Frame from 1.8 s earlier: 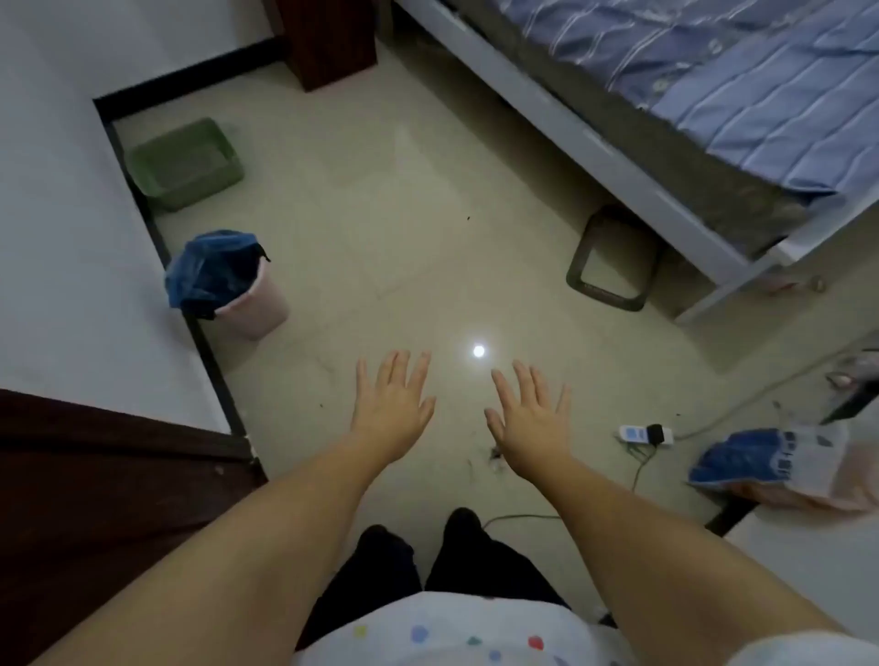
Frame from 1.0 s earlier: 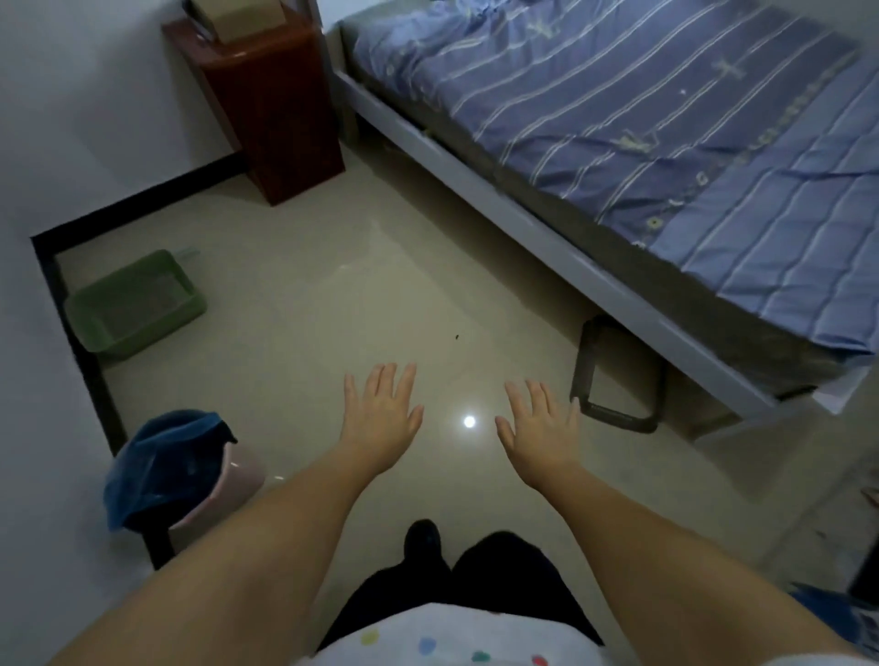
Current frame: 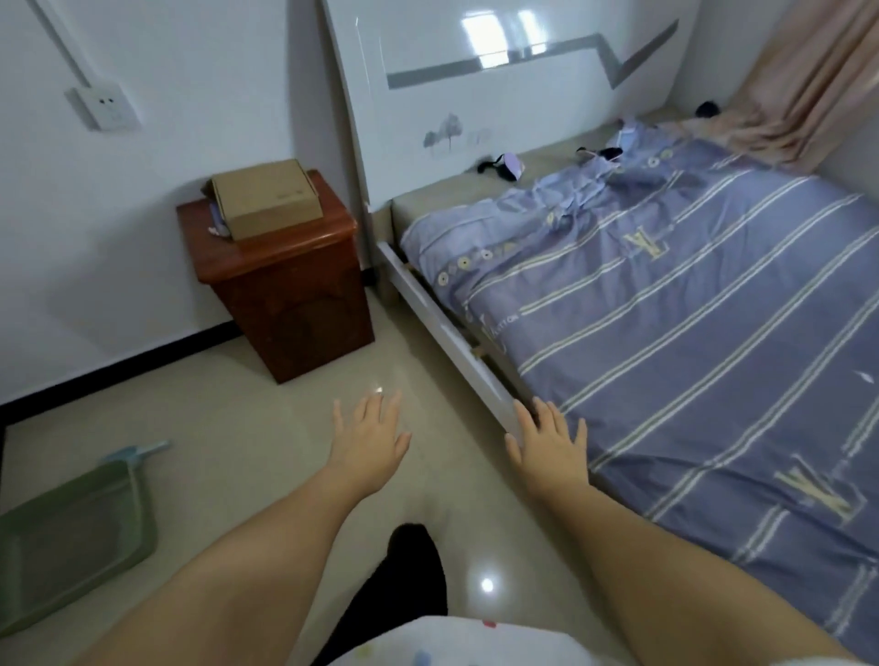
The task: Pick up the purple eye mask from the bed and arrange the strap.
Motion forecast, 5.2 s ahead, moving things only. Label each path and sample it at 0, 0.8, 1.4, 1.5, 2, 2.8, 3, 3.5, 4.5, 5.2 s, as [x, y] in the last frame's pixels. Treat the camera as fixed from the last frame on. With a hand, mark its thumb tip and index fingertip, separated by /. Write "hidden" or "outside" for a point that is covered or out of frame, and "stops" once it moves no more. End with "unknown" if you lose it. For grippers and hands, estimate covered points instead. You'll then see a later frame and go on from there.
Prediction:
purple eye mask: [510, 167] [510, 167] [510, 167] [512, 165] [495, 164] [477, 116] [479, 105] [429, 41] [449, 80] [466, 136]
left hand: [405, 428]/[395, 388] [476, 200]/[472, 189] [513, 178]/[509, 185] [515, 172]/[514, 180] [487, 175]/[484, 174] [464, 93]/[472, 88] [468, 107]/[471, 104] [406, 47]/[431, 78] [415, 151]/[418, 144] unknown
right hand: [511, 430]/[519, 397] [519, 211]/[525, 206] [513, 218]/[520, 214] [513, 220]/[521, 216] [513, 215]/[520, 212] [489, 108]/[485, 100] [485, 84]/[491, 97] [433, 28]/[426, 34] [448, 60]/[448, 56] [433, 97]/[426, 107]

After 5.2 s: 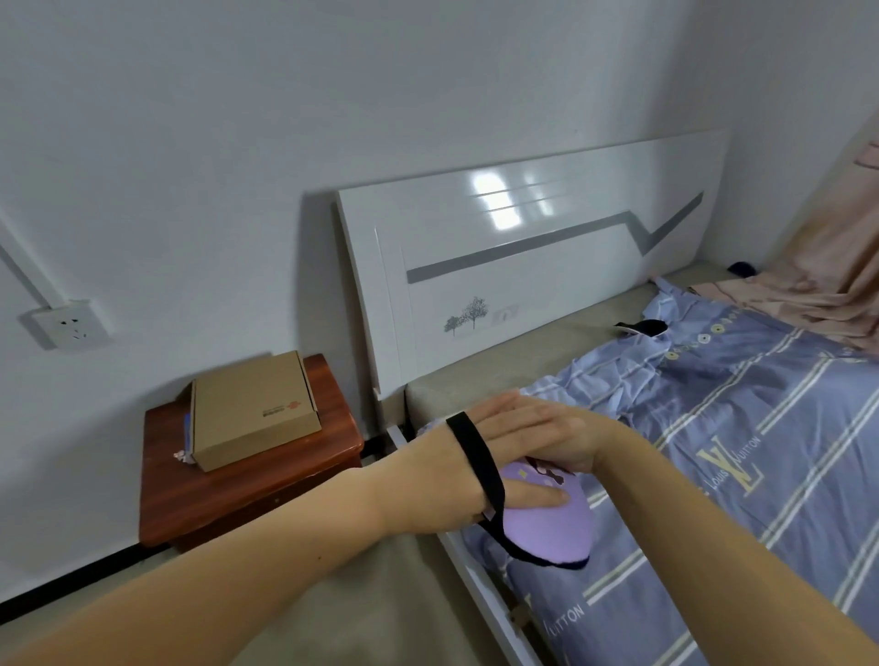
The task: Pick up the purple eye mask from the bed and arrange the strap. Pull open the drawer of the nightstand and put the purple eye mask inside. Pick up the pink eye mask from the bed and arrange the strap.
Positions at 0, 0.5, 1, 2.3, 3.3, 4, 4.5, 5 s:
purple eye mask: [544, 515] [477, 437] [430, 451] [360, 501] [271, 542] [242, 548] hidden hidden
wooden nightstand drawer: [268, 511] [268, 511] [268, 511] [284, 512] [312, 532] stops
right hand: [485, 434]/[474, 445] [511, 390]/[500, 407] [428, 422]/[425, 439] [362, 484]/[369, 468] [278, 526]/[271, 524] [278, 524]/[288, 515] [392, 405]/[403, 403] [600, 373]/[606, 378]

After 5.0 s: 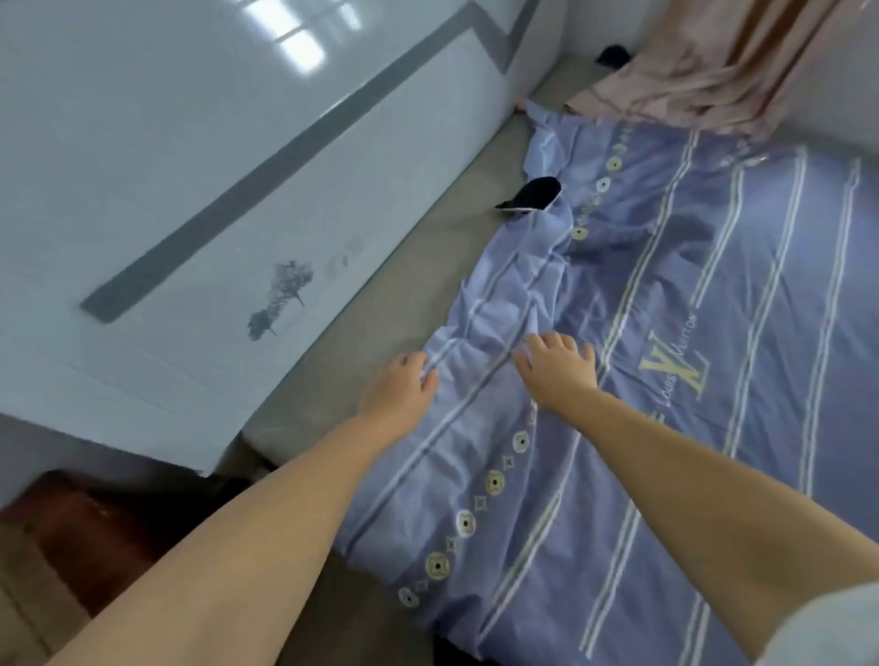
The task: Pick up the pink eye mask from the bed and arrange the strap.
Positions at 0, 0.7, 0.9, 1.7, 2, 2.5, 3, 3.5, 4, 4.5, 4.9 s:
pink eye mask with black lining: [536, 195] [536, 195] [539, 193] [479, 351] [452, 448] hidden hidden hidden hidden hidden hidden
left hand: [430, 371]/[420, 358] [519, 246]/[520, 209] [515, 211]/[522, 204] [459, 319]/[462, 324] [440, 436]/[421, 362] unknown
right hand: [521, 350]/[527, 343] [531, 317]/[537, 299] [530, 318]/[538, 299] [493, 345]/[494, 339] [439, 379]/[454, 411] unknown

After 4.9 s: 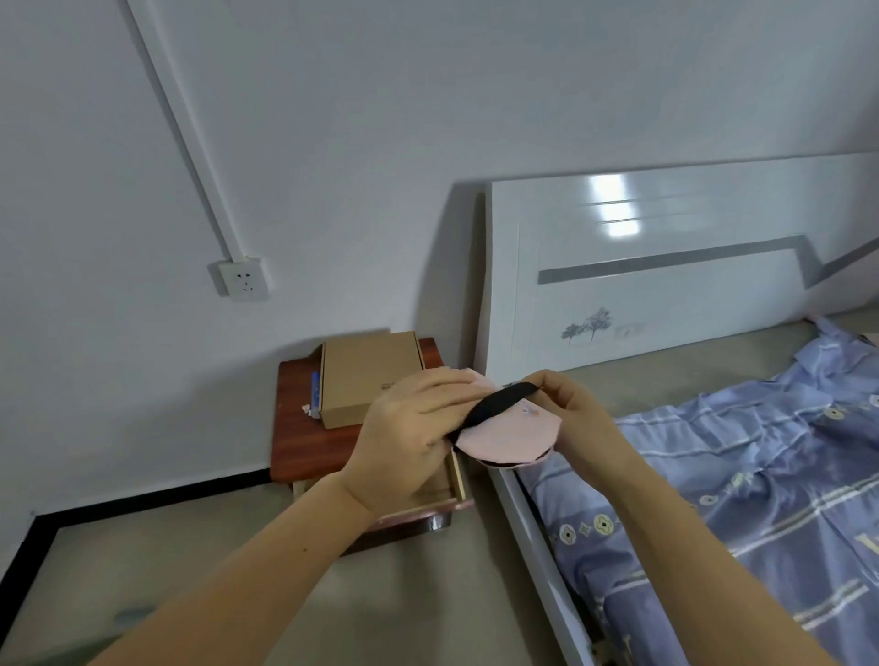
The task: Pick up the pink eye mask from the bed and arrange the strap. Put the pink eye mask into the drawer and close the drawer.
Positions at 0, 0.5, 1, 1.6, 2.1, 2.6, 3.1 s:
pink eye mask with black lining: [508, 426] [481, 413] [521, 428] [446, 449] [395, 507] [399, 492] [396, 487]
left hand: [464, 399]/[487, 390] [432, 418]/[470, 390] [473, 421]/[500, 431] [416, 457]/[422, 446] [373, 514]/[374, 511] [379, 495]/[380, 508] [343, 539]/[348, 535]
right hand: [522, 390]/[509, 403] [514, 393]/[486, 396] [542, 381]/[524, 394] [463, 445]/[462, 455] [415, 507]/[413, 509] [416, 489]/[416, 492] [426, 509]/[427, 523]

